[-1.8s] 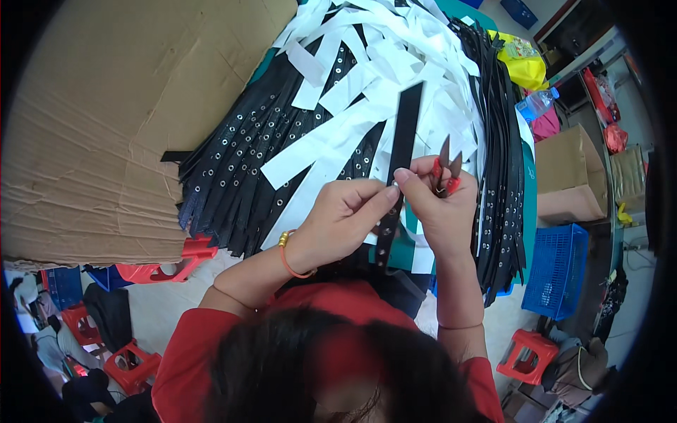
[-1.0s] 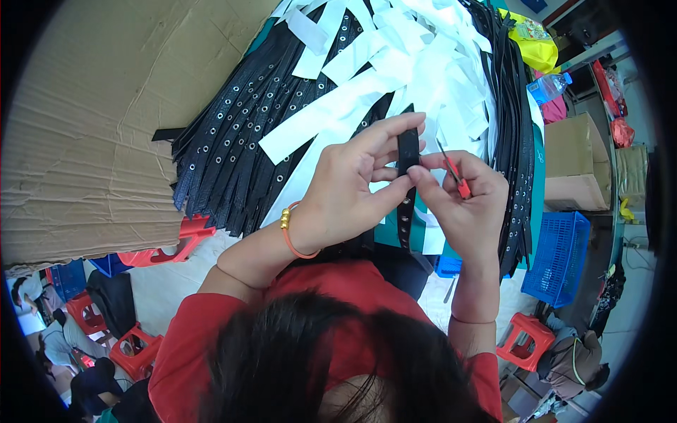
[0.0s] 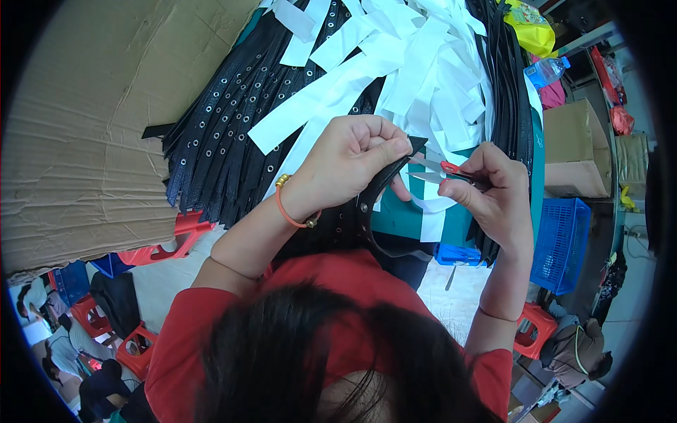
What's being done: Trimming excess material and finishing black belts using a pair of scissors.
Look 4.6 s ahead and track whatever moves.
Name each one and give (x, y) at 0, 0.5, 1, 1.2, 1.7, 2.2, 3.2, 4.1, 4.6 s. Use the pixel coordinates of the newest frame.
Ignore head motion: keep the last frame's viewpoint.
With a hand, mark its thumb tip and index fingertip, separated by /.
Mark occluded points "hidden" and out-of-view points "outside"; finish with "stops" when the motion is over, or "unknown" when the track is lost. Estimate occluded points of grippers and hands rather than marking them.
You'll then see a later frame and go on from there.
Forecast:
red-handled thread snips: (449, 173) (440, 177) (470, 168) (469, 159) (474, 94) (477, 162) (469, 168) (473, 114) (467, 117)
black belt with metal eyelets: (366, 203) (356, 211) (359, 206) (394, 186) (434, 196) (417, 193) (415, 178) (420, 186) (430, 168)
left hand: (407, 144)/(409, 153) (412, 156)/(408, 166) (418, 145)/(411, 162) (428, 156)/(423, 169) (442, 175)/(433, 121) (425, 137)/(427, 118) (432, 138)/(433, 140) (443, 143)/(440, 127) (436, 149)/(434, 141)
right hand: (440, 193)/(471, 182) (431, 198)/(457, 182) (466, 175)/(473, 170) (440, 181)/(443, 147) (456, 107)/(457, 117) (472, 168)/(496, 172) (465, 177)/(494, 186) (465, 126)/(464, 129) (461, 133)/(462, 146)

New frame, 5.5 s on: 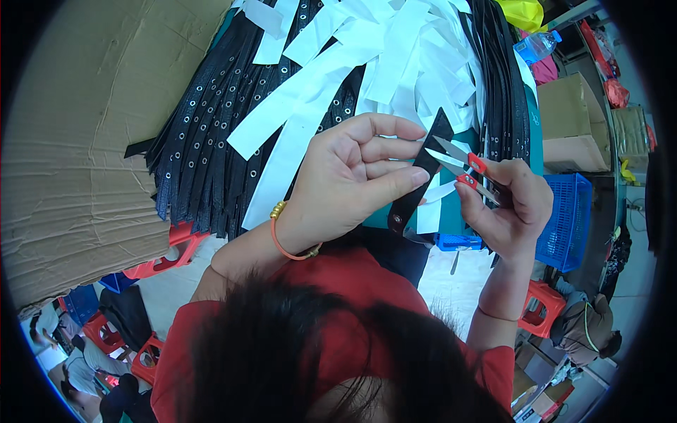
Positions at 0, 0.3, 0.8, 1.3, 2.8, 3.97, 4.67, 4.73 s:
red-handled thread snips: (470, 169) (461, 173) (457, 168) (463, 137) (470, 193) (471, 184) (480, 190) (481, 189)
black belt with metal eyelets: (403, 206) (398, 209) (393, 205) (393, 205) (414, 189) (406, 176) (416, 179) (417, 179)
left hand: (417, 180)/(416, 131) (410, 180)/(407, 133) (407, 173)/(406, 129) (426, 161)/(424, 137) (401, 172)/(401, 140) (410, 195)/(417, 161) stops
right hand: (459, 184)/(483, 172) (451, 186)/(473, 175) (444, 180)/(475, 175) (454, 151)/(460, 150) (464, 204)/(489, 198) (467, 201)/(493, 188) (475, 209)/(500, 195) (475, 209)/(500, 195)

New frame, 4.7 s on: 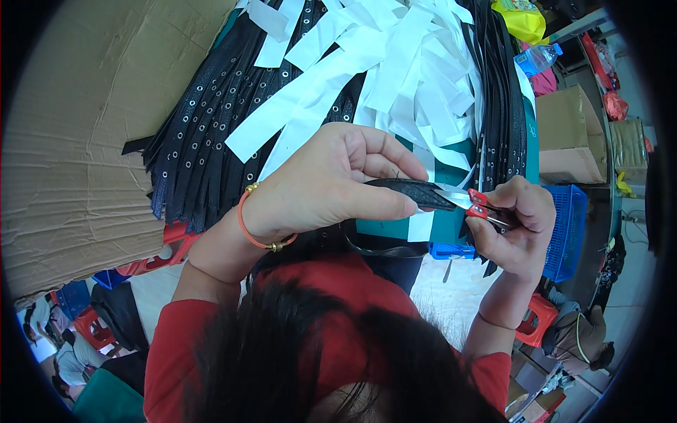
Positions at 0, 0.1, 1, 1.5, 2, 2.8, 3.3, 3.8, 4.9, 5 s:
red-handled thread snips: (475, 204) (475, 204) (462, 201) (470, 203) (444, 206) (433, 207) (493, 161) (531, 178) (466, 204) (464, 203)
black belt with metal eyelets: (413, 194) (413, 193) (400, 187) (403, 188) (381, 194) (378, 202) (394, 203) (405, 214) (424, 194) (422, 194)
left hand: (409, 212)/(418, 178) (409, 212)/(418, 177) (404, 209)/(411, 168) (407, 210)/(412, 173) (409, 217)/(415, 180) (399, 226)/(410, 190) (398, 224)/(409, 186) (411, 190)/(414, 180) (439, 161)/(433, 168) (439, 161)/(433, 166)
right hand: (469, 223)/(494, 210) (469, 223)/(494, 210) (454, 215)/(483, 208) (466, 214)/(494, 206) (442, 223)/(469, 211) (433, 218)/(454, 212) (484, 179)/(487, 181) (472, 189)/(499, 195) (463, 212)/(491, 219) (461, 213)/(489, 218)

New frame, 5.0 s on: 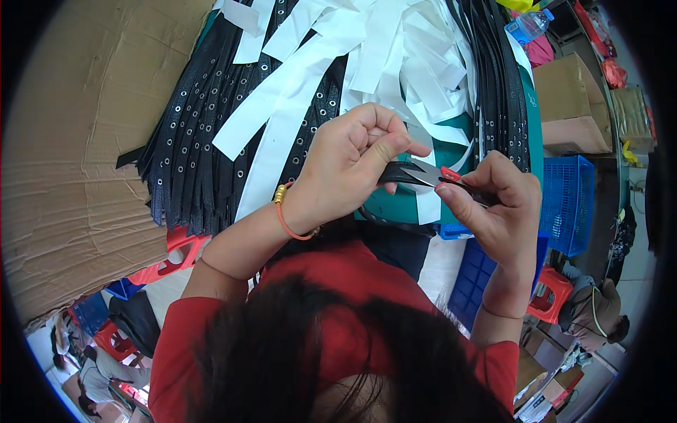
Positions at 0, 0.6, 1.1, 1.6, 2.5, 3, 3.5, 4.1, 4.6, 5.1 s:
red-handled thread snips: (445, 179) (438, 179) (428, 172) (438, 157) (467, 197) (476, 177) (528, 173) (549, 169) (585, 236) (610, 268)
black belt with metal eyelets: (391, 172) (376, 198) (381, 202) (394, 190) (361, 140) (313, 112) (348, 87) (427, 122) (401, 115) (492, 89)
left hand: (406, 132)/(402, 140) (394, 154)/(396, 159) (391, 142)/(397, 160) (391, 121)/(411, 130) (330, 72)/(312, 31) (230, 34)/(235, 17) outside (367, 80)/(381, 68) (249, 3)/outside unknown
right hand: (442, 190)/(478, 194) (435, 188)/(473, 191) (427, 180)/(467, 182) (439, 166)/(465, 174) (390, 222)/(432, 221) (408, 215)/(447, 211) (467, 219)/(503, 209) (477, 203)/(514, 207) (512, 281)/(550, 268) (593, 254)/(597, 259)

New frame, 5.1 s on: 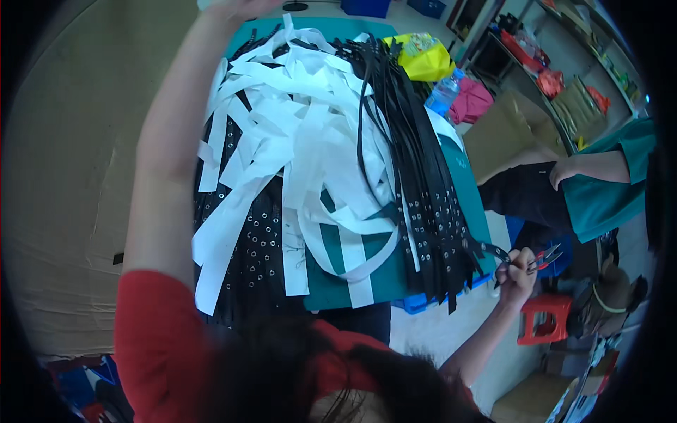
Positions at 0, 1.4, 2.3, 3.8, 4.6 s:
red-handled thread snips: (537, 261) (215, 260) (268, 286) (297, 311) (309, 228)
black belt with metal eyelets: hidden (172, 248) (188, 241) (201, 214) (204, 276)
left hand: outside (158, 228)/(172, 215) (167, 219)/(173, 204) (169, 206)/(187, 193) (199, 244)/(204, 209)
right hand: (510, 262)/(519, 263) (197, 277)/(213, 283) (247, 311)/(263, 307) (268, 310)/(287, 316) (259, 246)/(294, 247)

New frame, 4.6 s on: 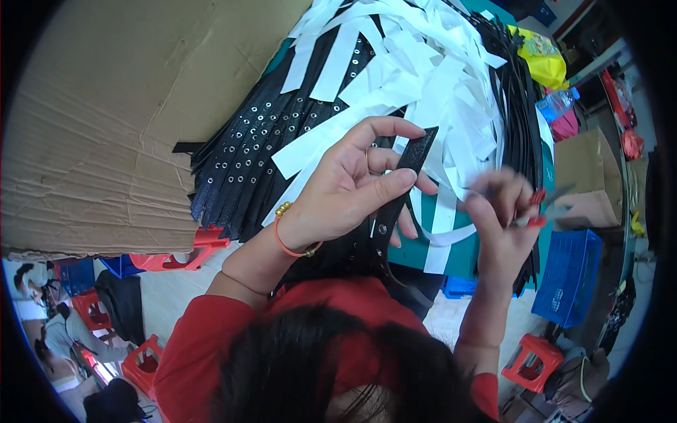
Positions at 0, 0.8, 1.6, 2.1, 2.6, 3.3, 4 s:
red-handled thread snips: (536, 209) (490, 162) (443, 227) (435, 229) (434, 235) (445, 243) (491, 197)
black belt with metal eyelets: (387, 217) (369, 235) (389, 223) (389, 227) (395, 233) (405, 241) (417, 214)
left hand: (410, 174)/(412, 128) (415, 199)/(416, 197) (406, 197)/(401, 208) (407, 205)/(399, 216) unknown
right hand: (469, 202)/(499, 217) (417, 189)/(465, 191) (443, 238)/(462, 236) (438, 238)/(450, 232) (440, 239)/(445, 238) (445, 254)/(457, 244) (488, 195)/(474, 213)

